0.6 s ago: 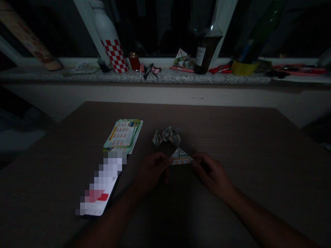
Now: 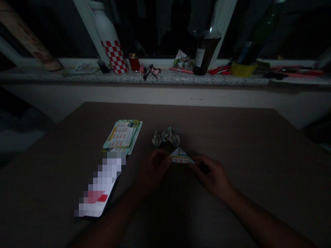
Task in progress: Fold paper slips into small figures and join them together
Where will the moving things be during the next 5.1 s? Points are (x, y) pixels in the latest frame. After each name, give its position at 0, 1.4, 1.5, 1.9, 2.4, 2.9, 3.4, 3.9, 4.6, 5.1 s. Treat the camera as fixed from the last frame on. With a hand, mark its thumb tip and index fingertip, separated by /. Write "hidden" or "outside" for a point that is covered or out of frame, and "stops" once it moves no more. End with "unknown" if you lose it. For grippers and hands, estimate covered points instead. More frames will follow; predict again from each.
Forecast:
folded printed paper slip: (180, 157) (181, 161) (181, 161) (182, 166) (182, 164) (186, 172) (185, 175) (186, 181) (187, 172) (186, 179)
left hand: (172, 158)/(169, 158) (178, 171)/(177, 170) (180, 173)/(178, 171) (183, 181)/(182, 175) (179, 169)/(179, 172) (182, 175)/(177, 185) (181, 176)/(175, 186) (182, 175)/(183, 177) (183, 172)/(183, 168) (183, 174)/(184, 171)
right hand: (191, 165)/(190, 162) (190, 168)/(188, 167) (190, 169)/(188, 168) (187, 175)/(184, 175) (196, 164)/(193, 165) (188, 173)/(185, 174) (187, 176)/(187, 177) (187, 175)/(188, 176) (190, 168)/(191, 170) (188, 173)/(188, 174)

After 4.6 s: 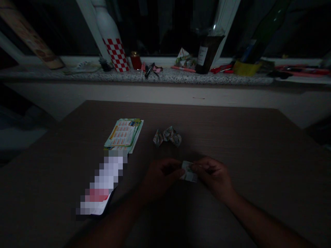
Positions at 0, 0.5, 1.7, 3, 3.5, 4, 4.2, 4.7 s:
folded printed paper slip: (189, 172) (187, 178) (186, 167) (187, 166) (188, 168) (187, 167) (188, 165) (187, 170)
left hand: (184, 171)/(185, 167) (184, 173)/(185, 171) (177, 163)/(178, 164) (181, 171)/(184, 166) (182, 176)/(187, 167) (183, 176)/(189, 169) (180, 170)/(183, 166) (181, 167)/(180, 172)
right hand: (192, 168)/(193, 169) (189, 173)/(190, 173) (194, 166)/(192, 162) (195, 172)/(192, 163) (197, 173)/(193, 166) (196, 174)/(192, 169) (197, 169)/(193, 166) (195, 167)/(196, 172)

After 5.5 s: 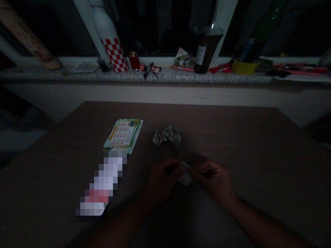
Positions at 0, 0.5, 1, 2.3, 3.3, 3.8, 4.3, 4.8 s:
folded printed paper slip: (185, 174) (186, 174) (186, 174) (189, 170) (191, 178) (187, 175) (189, 170) (186, 163)
left hand: (185, 168)/(185, 167) (184, 168)/(184, 172) (183, 167)/(184, 170) (185, 170)/(184, 176) (186, 174)/(185, 177) (187, 173)/(188, 173) (182, 174)/(184, 169) (178, 170)/(181, 166)
right hand: (190, 170)/(197, 174) (185, 175)/(186, 180) (187, 173)/(185, 179) (193, 168)/(189, 174) (198, 175)/(185, 163) (194, 169)/(190, 168) (195, 164)/(194, 163) (196, 169)/(194, 165)

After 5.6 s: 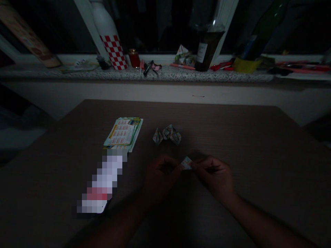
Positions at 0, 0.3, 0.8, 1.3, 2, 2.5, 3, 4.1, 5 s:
folded printed paper slip: (186, 164) (182, 171) (183, 167) (188, 170) (191, 173) (192, 177) (190, 172) (189, 167) (190, 168)
left hand: (182, 167)/(178, 167) (182, 165)/(182, 165) (180, 159)/(181, 163) (185, 161)/(184, 166) (185, 165)/(185, 171) (186, 168)/(184, 174) (185, 164)/(183, 170) (183, 161)/(181, 168) (188, 167)/(188, 178)
right hand: (193, 165)/(198, 170) (189, 169)/(196, 174) (188, 171)/(191, 173) (187, 170)/(195, 188) (198, 163)/(200, 184) (199, 163)/(201, 182) (190, 174)/(201, 190) (185, 180)/(196, 189) (192, 169)/(186, 180)

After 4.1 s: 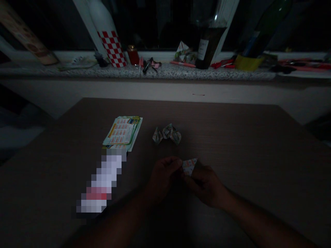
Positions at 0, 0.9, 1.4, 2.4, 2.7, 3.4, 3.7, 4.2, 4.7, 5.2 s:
folded printed paper slip: (189, 167) (190, 168) (188, 173) (189, 177) (188, 178) (189, 179) (189, 179) (182, 168) (184, 169) (185, 177)
left hand: (183, 160)/(181, 167) (188, 167)/(188, 178) (186, 164)/(183, 174) (182, 166)/(182, 177) (182, 166)/(182, 179) (184, 168)/(185, 173) (183, 165)/(185, 172) (177, 157)/(180, 167) (178, 164)/(182, 166) (183, 166)/(182, 177)
right hand: (185, 179)/(196, 189) (192, 169)/(186, 180) (193, 173)/(187, 180) (184, 177)/(186, 169) (187, 178)/(185, 173) (184, 176)/(186, 181) (181, 176)/(186, 181) (185, 174)/(182, 177) (187, 168)/(189, 179) (187, 167)/(191, 183)

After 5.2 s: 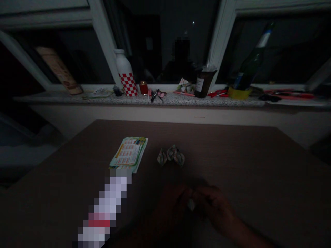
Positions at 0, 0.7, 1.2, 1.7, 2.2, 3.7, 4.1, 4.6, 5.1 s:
folded printed paper slip: (191, 203) (190, 191) (192, 192) (193, 185) (193, 202) (203, 202) (196, 199) (194, 194) (192, 189)
left hand: (189, 190)/(188, 203) (195, 193)/(194, 209) (190, 187)/(188, 207) (189, 187)/(188, 202) (190, 195)/(188, 204) (202, 206)/(199, 215) (197, 195)/(194, 206) (193, 191)/(192, 202) (190, 188)/(189, 198)
right hand: (192, 192)/(198, 210) (196, 188)/(199, 207) (196, 189)/(199, 206) (197, 187)/(197, 200) (193, 194)/(194, 205) (201, 181)/(198, 184) (200, 188)/(203, 205) (197, 191)/(205, 208) (192, 197)/(202, 210)

